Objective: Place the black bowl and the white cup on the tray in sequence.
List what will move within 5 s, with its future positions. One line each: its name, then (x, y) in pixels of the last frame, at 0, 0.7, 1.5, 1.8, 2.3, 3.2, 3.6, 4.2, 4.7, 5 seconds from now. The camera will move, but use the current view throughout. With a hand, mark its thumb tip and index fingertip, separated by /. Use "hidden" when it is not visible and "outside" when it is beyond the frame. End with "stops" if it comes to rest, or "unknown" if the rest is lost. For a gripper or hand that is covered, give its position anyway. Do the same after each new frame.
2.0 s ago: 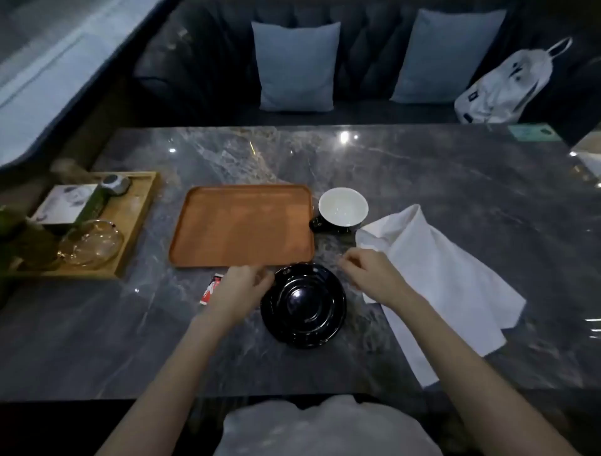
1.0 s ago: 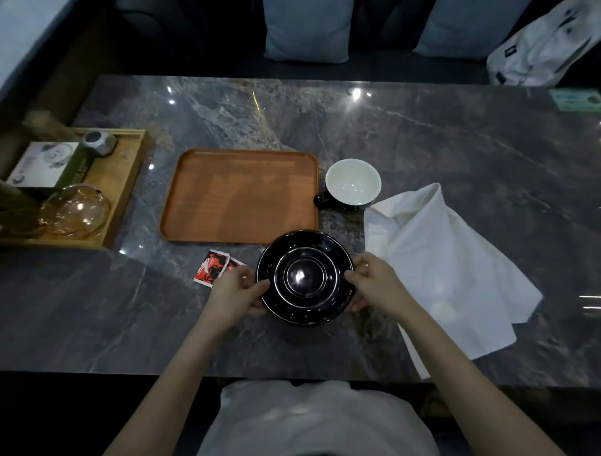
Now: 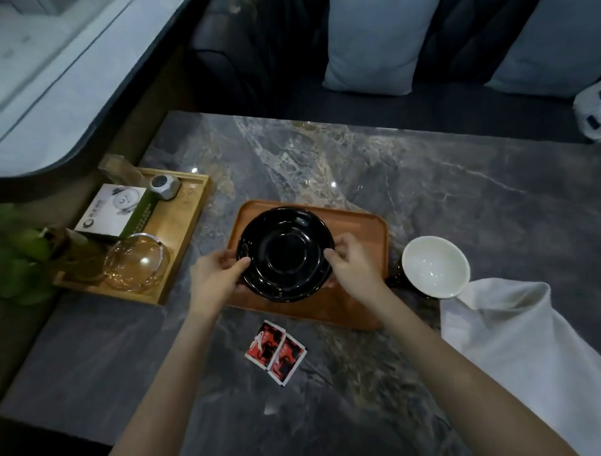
black saucer-like bowl: (285, 254) (267, 252) (264, 257) stops
black cup with white interior: (434, 269) (434, 269) (434, 269) (434, 269) (434, 269) (406, 235) (306, 227) (262, 240) (258, 244) (257, 244)
left hand: (248, 257)/(239, 252) (232, 255)/(227, 253) (234, 239)/(221, 238) (308, 229)/(296, 233) (401, 288)/(386, 271) (367, 255)/(364, 247) (271, 254)/(268, 237) (234, 266)/(231, 255) (228, 271)/(229, 261) (230, 269)/(225, 267)
right hand: (326, 248)/(326, 248) (301, 248)/(300, 249) (306, 249)/(307, 244) (382, 245)/(376, 245) (465, 265)/(473, 239) (442, 234)/(424, 221) (337, 221)/(325, 210) (284, 233)/(279, 224) (280, 235)/(276, 220) (284, 234)/(283, 229)

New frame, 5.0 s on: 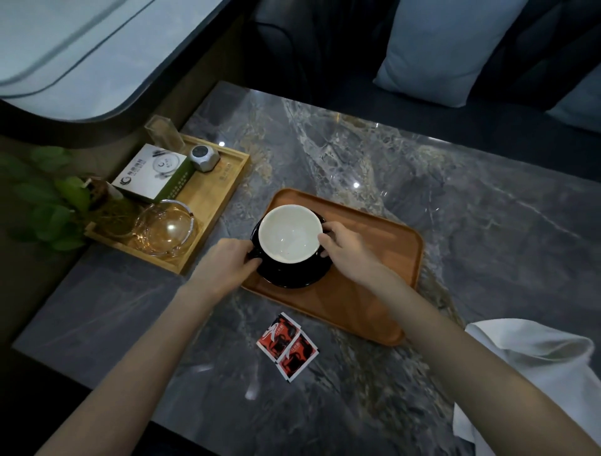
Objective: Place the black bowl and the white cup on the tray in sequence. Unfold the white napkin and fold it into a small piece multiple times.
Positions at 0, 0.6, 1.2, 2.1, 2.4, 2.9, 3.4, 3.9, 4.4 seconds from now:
white cloth napkin: (535, 376) (535, 376) outside outside outside outside (576, 393) (556, 365) (509, 331)
left hand: (258, 256)/(253, 253) (443, 272)/(420, 272) (500, 416)/(494, 392) outside outside outside outside (521, 210)/(520, 233) (478, 194)/(466, 192)
right hand: (320, 232)/(318, 226) (532, 296)/(518, 288) (507, 413)/(517, 407) outside outside outside outside outside outside

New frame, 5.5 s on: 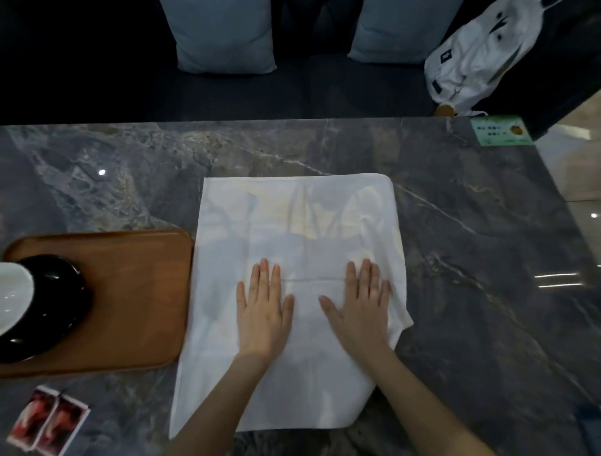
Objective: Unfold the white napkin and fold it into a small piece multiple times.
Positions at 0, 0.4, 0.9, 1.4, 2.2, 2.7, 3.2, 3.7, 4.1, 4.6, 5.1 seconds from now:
white cloth napkin: (296, 296) (289, 297) (284, 296) (295, 301) (302, 308) (306, 307) (305, 308) (305, 308) (305, 308) (305, 311) (318, 328)
left hand: (288, 292)/(272, 269) (299, 322)/(288, 295) (304, 364)/(297, 329) (306, 365)/(299, 331) (314, 387)/(302, 334) (316, 390)/(302, 336) (308, 337)/(303, 329) (284, 206)/(278, 190) (277, 207)/(269, 186) (268, 210)/(266, 200) (235, 230)/(234, 233)
right hand: (324, 291)/(353, 268) (389, 295)/(383, 284) (398, 328)/(396, 323) (442, 314)/(436, 315) (425, 340)/(424, 360) (412, 380)/(421, 371) (372, 307)/(378, 283) (335, 205)/(325, 194) (333, 200)/(337, 183) (345, 206)/(345, 204) (408, 225)/(400, 222)

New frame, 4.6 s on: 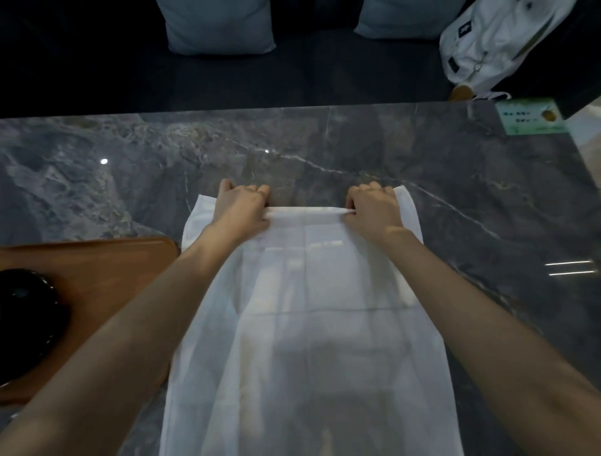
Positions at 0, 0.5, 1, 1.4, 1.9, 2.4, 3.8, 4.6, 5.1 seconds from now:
white cloth napkin: (306, 324) (319, 350) (322, 402) (319, 418) (316, 391) (314, 388) (314, 395) stops
left hand: (263, 213)/(262, 202) (223, 243)/(222, 246) (171, 298)/(189, 290) (162, 427)/(186, 388) outside/(188, 423) (171, 455)/(188, 420) (313, 420)/(307, 349) (256, 348)/(252, 303) (308, 425)/(298, 368)
right hand: (351, 208)/(350, 205) (424, 234)/(415, 231) (482, 337)/(476, 332) (464, 451)/(455, 444) outside outside (333, 400)/(344, 354) (379, 354)/(405, 314) (320, 406)/(333, 358)

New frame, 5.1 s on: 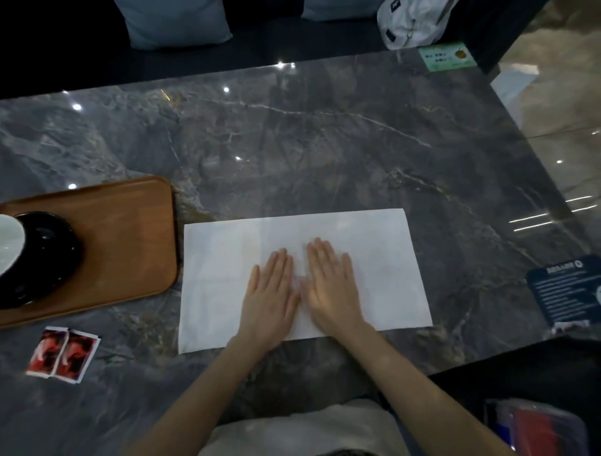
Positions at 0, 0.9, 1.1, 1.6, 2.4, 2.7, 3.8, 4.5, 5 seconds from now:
white cloth napkin: (302, 277) (302, 277) (302, 277) (296, 281) (272, 285) (253, 283) (241, 285) (241, 286) (246, 279)
left hand: (296, 282)/(284, 256) (277, 301)/(262, 268) (306, 307)/(298, 274) (313, 310)/(306, 280) (339, 275)/(321, 242) (270, 266)/(277, 246) (180, 309)/(179, 317) (181, 309)/(175, 307) (233, 281)/(224, 259)
right hand: (303, 270)/(311, 245) (385, 286)/(398, 266) (388, 271)/(417, 257) (398, 261)/(402, 265) (325, 235)/(328, 205) (296, 186)/(293, 173) (194, 222)/(197, 230) (198, 221)/(203, 216) (244, 259)/(254, 235)

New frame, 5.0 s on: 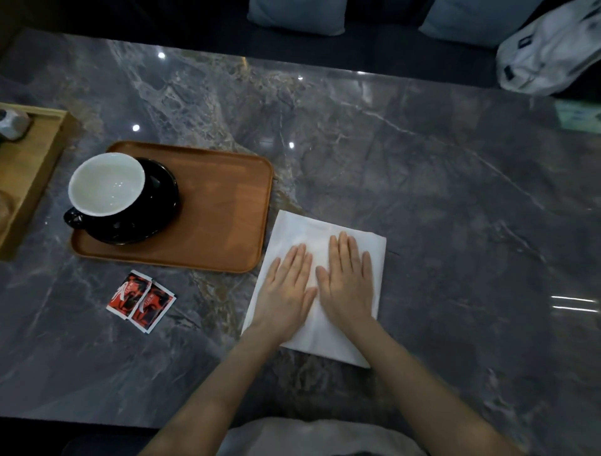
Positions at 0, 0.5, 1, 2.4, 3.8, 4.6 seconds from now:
white cloth napkin: (317, 285) (317, 285) (317, 285) (316, 293) (314, 325) (314, 323)
left hand: (309, 285)/(303, 258) (308, 282)/(302, 256) (309, 290)/(300, 262) (301, 243)/(303, 231) (258, 343)/(276, 318) (257, 341)/(269, 318)
right hand: (324, 266)/(337, 244) (331, 278)/(347, 257) (343, 311)/(366, 278) (354, 244)/(355, 231) (373, 363)/(357, 342) (381, 354)/(360, 332)

